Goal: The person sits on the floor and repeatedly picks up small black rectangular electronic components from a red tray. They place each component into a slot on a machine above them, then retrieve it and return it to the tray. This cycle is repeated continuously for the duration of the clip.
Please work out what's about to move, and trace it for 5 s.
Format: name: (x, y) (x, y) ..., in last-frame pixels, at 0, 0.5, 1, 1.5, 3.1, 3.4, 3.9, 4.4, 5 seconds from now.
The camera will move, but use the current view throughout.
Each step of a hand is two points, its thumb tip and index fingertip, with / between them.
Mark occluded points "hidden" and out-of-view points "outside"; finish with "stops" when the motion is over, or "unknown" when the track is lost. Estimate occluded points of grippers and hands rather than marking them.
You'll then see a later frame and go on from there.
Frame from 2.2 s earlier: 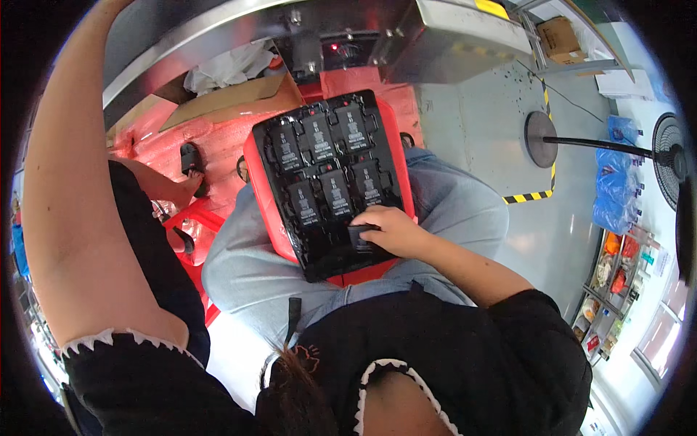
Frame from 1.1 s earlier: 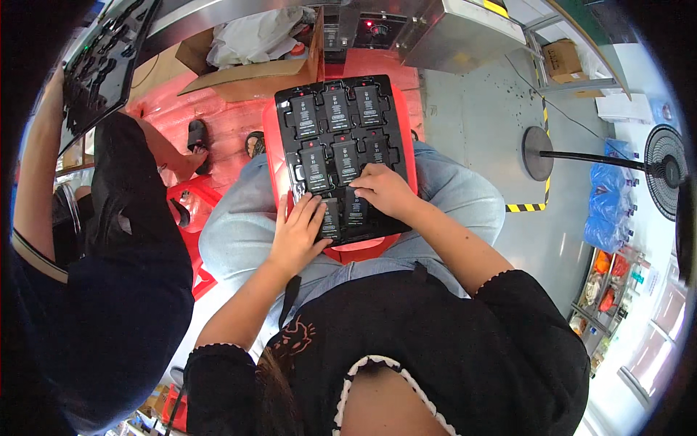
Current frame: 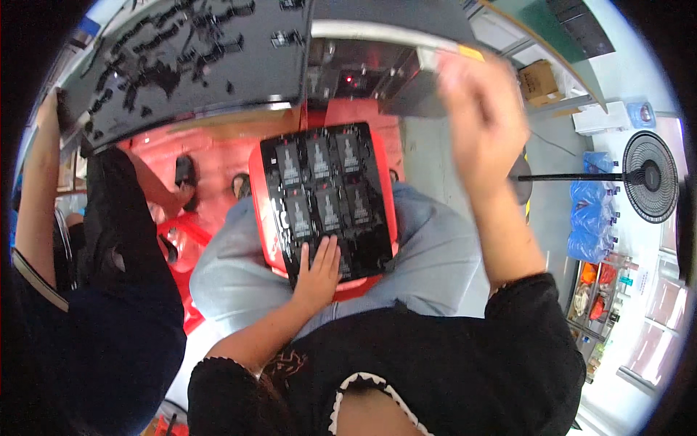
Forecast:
black molded plastic tray: (191, 65) (191, 65) (357, 10) (260, 168) (331, 205) stops
black phone battery: hidden outside outside (377, 243) hidden hidden hidden hidden hidden
black phone battery: hidden hidden hidden hidden outside outside (360, 173) (325, 152) (324, 156)
black phone battery: hidden hidden hidden hidden outside outside (287, 47) (287, 165) (291, 162)
left hand: (338, 278)/(336, 248) (327, 241)/(309, 200) (285, 45)/(293, 43) (127, 200)/(160, 169) (244, 148)/(233, 120) outside outside (288, 197)/(293, 127) (307, 186)/(312, 145)
right hand: (434, 76)/(432, 61) outside (475, 1)/outside (390, 244)/(384, 230) outside outside (371, 200)/(355, 136) (355, 190)/(335, 161) outside

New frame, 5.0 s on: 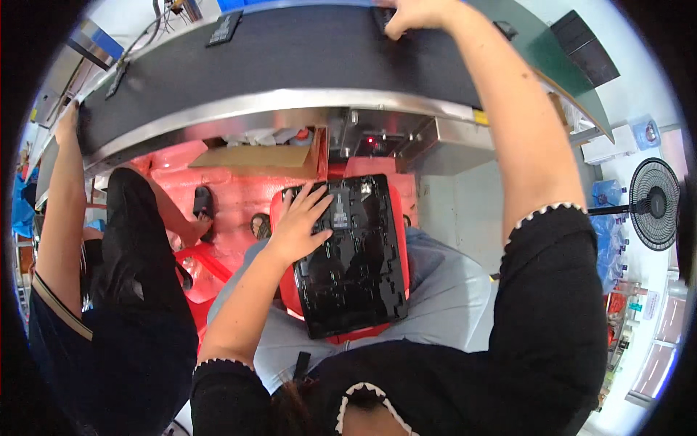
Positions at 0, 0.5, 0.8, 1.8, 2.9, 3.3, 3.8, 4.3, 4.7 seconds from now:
black phone battery: (386, 20) (377, 219) (372, 200) (371, 206) stops
black phone battery: (224, 28) (224, 28) (224, 28) (458, 39) (348, 259) stops
black phone battery: (117, 80) (117, 80) (117, 80) (117, 80) (316, 267) (317, 260) (318, 263) stops
black phone battery: hidden (176, 54) (176, 54) (176, 54) (176, 54) (176, 54) (176, 54) (432, 29) (417, 102)
black phone battery: hidden hidden hidden (109, 90) (109, 90) (109, 90) (109, 90) (276, 14) (286, 112)
left hand: (325, 235)/(331, 196) (345, 224)/(349, 185) (344, 221)/(350, 188) (302, 80)/(299, 56) (320, 285)/(322, 241) (342, 277)/(341, 238) (344, 274)/(349, 250) (279, 28)/outside (343, 29)/outside
right hand: (392, 35)/(376, 12) (384, 238)/(353, 186) (374, 219)/(360, 189) (459, 45)/(456, 2) (362, 251)/(357, 220) (371, 207)/(371, 172) (380, 213)/(375, 174) (419, 10)/(441, 16) (472, 27)/(478, 30)

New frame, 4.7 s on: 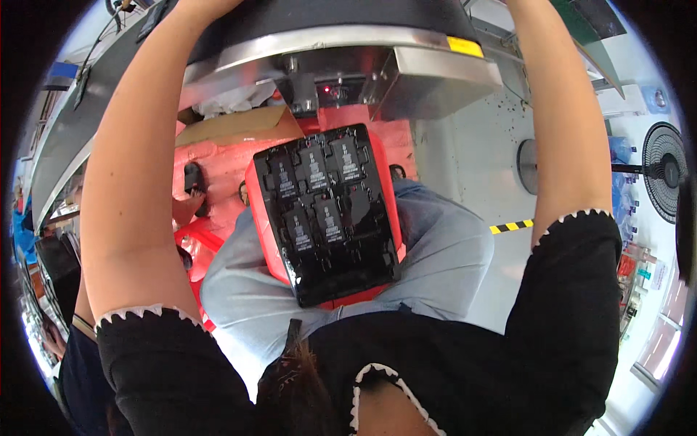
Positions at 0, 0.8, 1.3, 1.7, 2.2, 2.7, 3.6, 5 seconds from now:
black molded plastic tray: (57, 278) (57, 278) (57, 278) (57, 278) (57, 278) (57, 278) (57, 278) (287, 253)
black phone battery: (380, 41) (361, 208) (357, 216) stops
black phone battery: (234, 80) (314, 268) (314, 269) (310, 269) (315, 288) (315, 288) hidden hidden
black phone battery: (153, 20) hidden hidden outside outside (428, 157) (369, 241) hidden
black phone battery: (82, 85) (82, 85) (82, 85) (82, 85) outside (305, 69) (342, 256) hidden
left hand: outside (328, 284)/(314, 251) (322, 289)/(322, 262) (318, 285)/(318, 258) outside unknown
right hand: outside (358, 199)/(356, 181) (381, 133)/(363, 97) outside outside (429, 159)/(421, 126) (369, 250)/(370, 230) (391, 286)/(391, 279)

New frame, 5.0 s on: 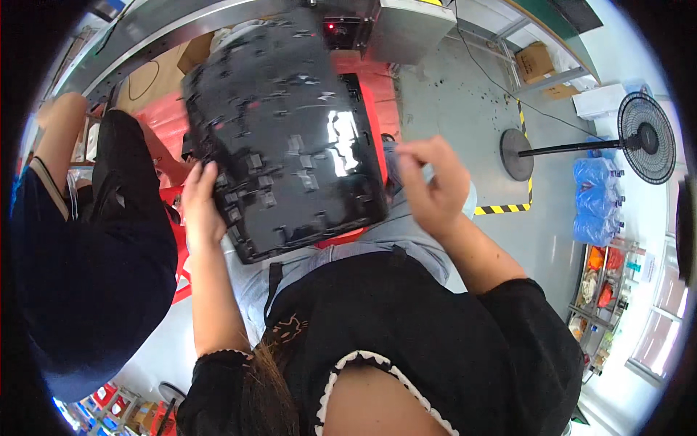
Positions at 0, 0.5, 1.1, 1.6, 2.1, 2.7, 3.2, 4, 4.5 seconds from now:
black molded plastic tray: (285, 142) (250, 181) (321, 153) (316, 162) (318, 159) (320, 156) (318, 144) stops
black phone battery: hidden hidden outside outside outside (341, 105) (336, 105) hidden hidden
black phone battery: hidden hidden outside outside outside outside outside (329, 128) (312, 118)
black phone battery: hidden hidden (114, 28) (114, 28) (114, 28) (114, 28) (114, 28) (201, 49) (278, 84)
left hand: (211, 164)/(216, 153) (196, 203)/(204, 195) (271, 164)/(261, 152) (267, 182)/(261, 180) (273, 183)/(266, 175) (275, 171)/(261, 160) (351, 146)/(345, 122) outside (282, 90)/(297, 22)
right hand: (381, 166)/(380, 152) (361, 197)/(354, 167) (358, 154)/(378, 140) (387, 11)/outside outside (347, 119)/(334, 83) outside (344, 119)/(318, 68) (319, 113)/(304, 82)

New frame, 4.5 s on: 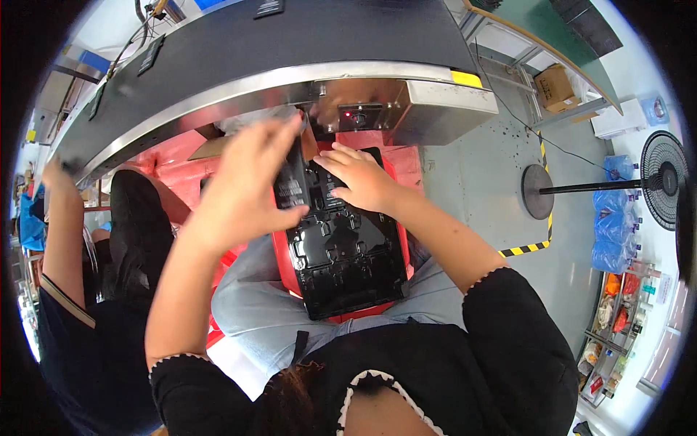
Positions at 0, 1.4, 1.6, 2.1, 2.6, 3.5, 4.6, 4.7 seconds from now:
black phone battery: (291, 180) (300, 196) stops
black phone battery: (269, 7) (362, 224) (338, 237) stops
black phone battery: (150, 56) hidden hidden (313, 241) stops
black phone battery: (97, 100) (97, 100) (97, 100) (97, 100) (97, 100) (370, 231) stops
black phone battery: hidden hidden (114, 100) (114, 100) (114, 100) (240, 36) (326, 289) (326, 289)
left hand: (296, 199)/(302, 117) (287, 15)/outside (297, 35)/outside (317, 260)/(311, 220) (287, 227)/(286, 201) (241, 52)/(224, 3) (333, 300)/(333, 275) (334, 300)/(333, 274)
right hand: (337, 194)/(318, 161) (375, 243)/(324, 173) (351, 254)/(321, 213) (358, 207)/(349, 169) (324, 6)/outside (376, 242)/(358, 200) (303, 42)/outside (289, 25)/outside

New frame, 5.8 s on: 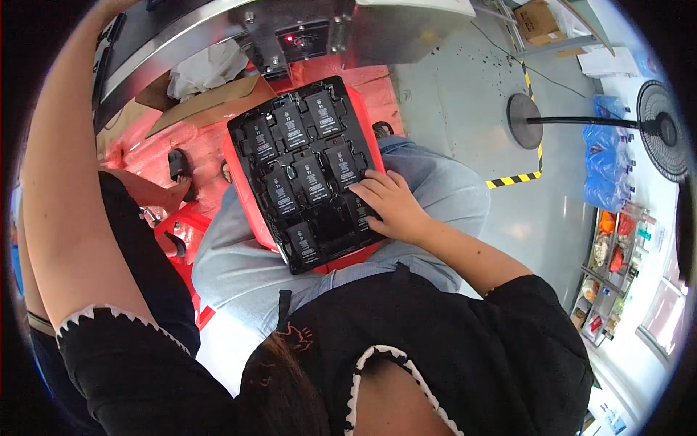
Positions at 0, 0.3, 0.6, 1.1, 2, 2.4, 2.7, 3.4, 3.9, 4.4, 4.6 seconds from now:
black molded plastic tray: (105, 60) (105, 60) (105, 60) (105, 60) outside (267, 144) (298, 199) (314, 168) (312, 172) (293, 169) (293, 169)
black phone battery: hidden hidden hidden (329, 229) (338, 217) hidden hidden hidden hidden hidden hidden
black phone battery: hidden hidden hidden hidden hidden hidden (109, 19) (109, 19) outside (314, 76) (300, 131)
left hand: outside (178, 0)/outside outside (327, 252)/(344, 207) (338, 236)/(332, 209) (204, 221)/(219, 187) (228, 212)/(229, 199) (265, 171)/(255, 169) (272, 178)/(258, 180) outside unknown
right hand: (372, 219)/(352, 190) (370, 221)/(354, 196) (368, 214)/(352, 196) (388, 189)/(386, 165) (351, 32)/outside (281, 300)/(269, 266) (322, 189)/(338, 146) (360, 152)/(375, 146) unknown

